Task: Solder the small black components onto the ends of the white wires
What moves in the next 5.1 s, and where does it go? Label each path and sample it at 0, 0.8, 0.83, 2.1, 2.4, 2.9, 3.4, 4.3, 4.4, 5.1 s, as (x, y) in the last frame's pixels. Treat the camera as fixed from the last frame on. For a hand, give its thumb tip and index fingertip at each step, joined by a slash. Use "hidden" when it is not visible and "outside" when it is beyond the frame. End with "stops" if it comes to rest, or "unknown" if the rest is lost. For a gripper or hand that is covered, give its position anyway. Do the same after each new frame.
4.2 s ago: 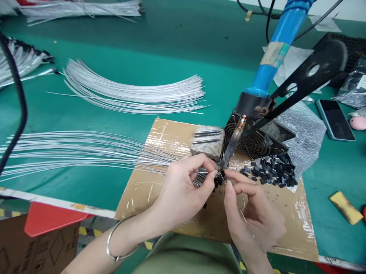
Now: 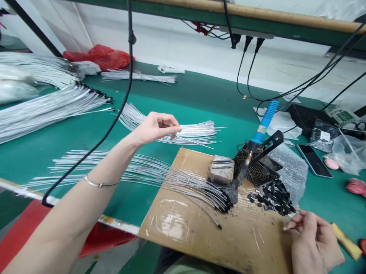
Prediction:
thin silver solder wire: hidden hidden hidden (254, 240) (249, 236) (259, 232) (257, 232) (257, 229) stops
small bunch of white wires: (169, 128) (161, 155) (157, 163) (168, 176) (163, 176) (172, 179) stops
left hand: (183, 129)/(178, 132) (173, 158)/(164, 161) (172, 165)/(163, 169) (195, 199)/(195, 200) (222, 219)/(221, 230) (228, 207)/(224, 217) (229, 208)/(225, 216) (228, 207)/(226, 219) stops
right hand: (306, 209)/(298, 212) (314, 231)/(283, 225) (302, 230)/(275, 227) (231, 221)/(231, 237) (228, 220)/(225, 232) (243, 210)/(234, 217) (233, 209)/(230, 219) (233, 211)/(229, 214) stops

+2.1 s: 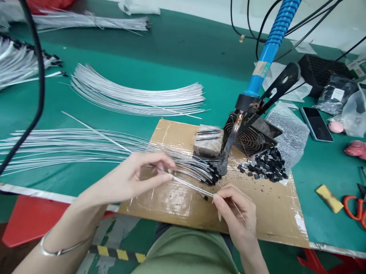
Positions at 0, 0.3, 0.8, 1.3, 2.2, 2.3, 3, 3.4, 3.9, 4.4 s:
thin silver solder wire: (238, 211) (233, 207) (245, 204) (243, 204) (242, 202) (242, 201) (244, 201) (245, 201) (248, 197) (244, 201)
small bunch of white wires: (133, 154) (128, 154) (137, 157) (136, 157) (136, 155) (136, 155) (134, 157) (133, 157) (133, 159) (132, 161)
left hand: (173, 176)/(175, 177) (206, 193)/(205, 203) (213, 182)/(208, 192) (214, 182)/(209, 190) (212, 181)/(210, 193) (212, 182)/(210, 194) (211, 183)/(210, 195) (210, 183)/(210, 194) (211, 181)/(211, 193) (210, 179)/(210, 190)
right hand: (215, 195)/(215, 209) (212, 193)/(209, 205) (230, 183)/(220, 189) (218, 183)/(214, 192) (218, 185)/(213, 188) (219, 185)/(213, 188) (220, 185)/(213, 189) (220, 184)/(215, 190) (222, 182)/(215, 188) (220, 185)/(214, 185)

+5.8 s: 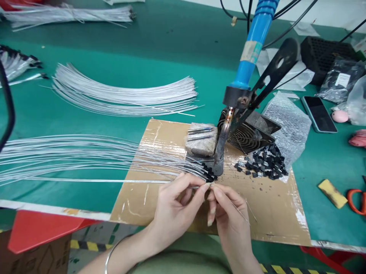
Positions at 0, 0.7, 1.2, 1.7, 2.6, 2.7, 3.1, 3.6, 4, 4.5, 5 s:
thin silver solder wire: (242, 204) (269, 212) (260, 209) (245, 213) (241, 204) (241, 203) (241, 207) (241, 205) stops
small bunch of white wires: (112, 181) (114, 178) (116, 175) (119, 172) (121, 167) (121, 167) (119, 163) (119, 162) (121, 160) stops
small black component: hidden (251, 174) (232, 183) (213, 186) (216, 181) (215, 179) (215, 173) (214, 169) (215, 165) stops
left hand: (203, 184)/(206, 194) (203, 183)/(205, 190) (205, 182)/(204, 189) (210, 185)/(209, 193) (209, 179)/(209, 186) (208, 177)/(208, 184) (209, 171)/(209, 178) (209, 167)/(208, 173) (207, 164)/(208, 168) stops
right hand: (215, 189)/(209, 190) (251, 174)/(249, 177) (235, 178)/(229, 178) (217, 184)/(211, 181) (237, 185)/(231, 176) (239, 185)/(232, 197) (227, 181)/(225, 191) (225, 179)/(227, 189) stops

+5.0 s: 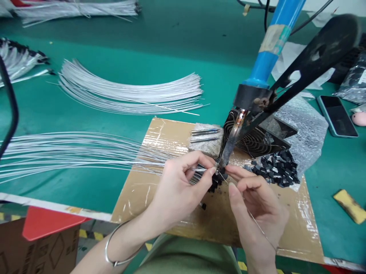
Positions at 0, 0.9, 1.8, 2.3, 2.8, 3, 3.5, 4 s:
thin silver solder wire: (251, 215) (251, 216) (249, 217) (248, 217) (246, 213) stops
right hand: (229, 185)/(233, 196) (229, 183)/(231, 194) (228, 183)/(230, 194) (228, 184)/(230, 193) (228, 185)/(229, 193) (227, 184)/(229, 192) (227, 183)/(228, 190) (226, 182)/(226, 189)

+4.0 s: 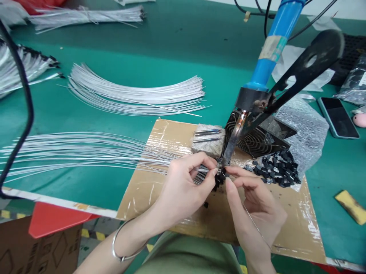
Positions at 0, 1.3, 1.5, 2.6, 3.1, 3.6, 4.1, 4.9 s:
thin silver solder wire: (245, 209) (244, 208) (244, 208) (244, 209) (243, 208) (243, 209) (242, 209) (273, 198)
small black component: (222, 171) (221, 172) (222, 172) (221, 173) (221, 173) (221, 173) (220, 173) (216, 179)
right hand: (228, 180)/(228, 187) (227, 181)/(227, 186) (228, 181)/(227, 187) (225, 181)/(226, 183) (224, 180)/(226, 183) (224, 180)/(226, 182) (225, 179)/(225, 181) (279, 184)/(263, 185)

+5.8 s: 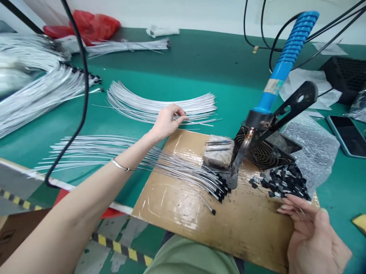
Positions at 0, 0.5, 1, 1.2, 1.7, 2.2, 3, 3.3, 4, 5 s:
thin silver solder wire: (301, 212) (304, 215) (252, 232) (249, 228) (249, 230) (263, 221) (257, 221) (258, 219) (256, 218) (258, 220)
small bunch of white wires: (160, 122) (153, 129) (157, 154) (158, 155) (157, 159) (155, 164) (155, 164) (155, 163) (155, 164) (152, 170)
left hand: (187, 117)/(183, 118) (183, 127)/(178, 132) (193, 184)/(185, 189) (194, 186)/(185, 193) (223, 200)/(215, 209) (221, 190)/(213, 198) (222, 192)/(217, 201) (224, 194)/(217, 204) (220, 188)/(220, 198) (219, 187)/(218, 196)
right hand: (314, 204)/(294, 203) (321, 206)/(296, 205) (226, 203)/(222, 216) (225, 201)/(225, 219) (229, 204)/(225, 215) (247, 195)/(234, 193) (229, 196)/(224, 197) (229, 198)/(225, 202) (232, 192)/(226, 196) (239, 193)/(226, 187)

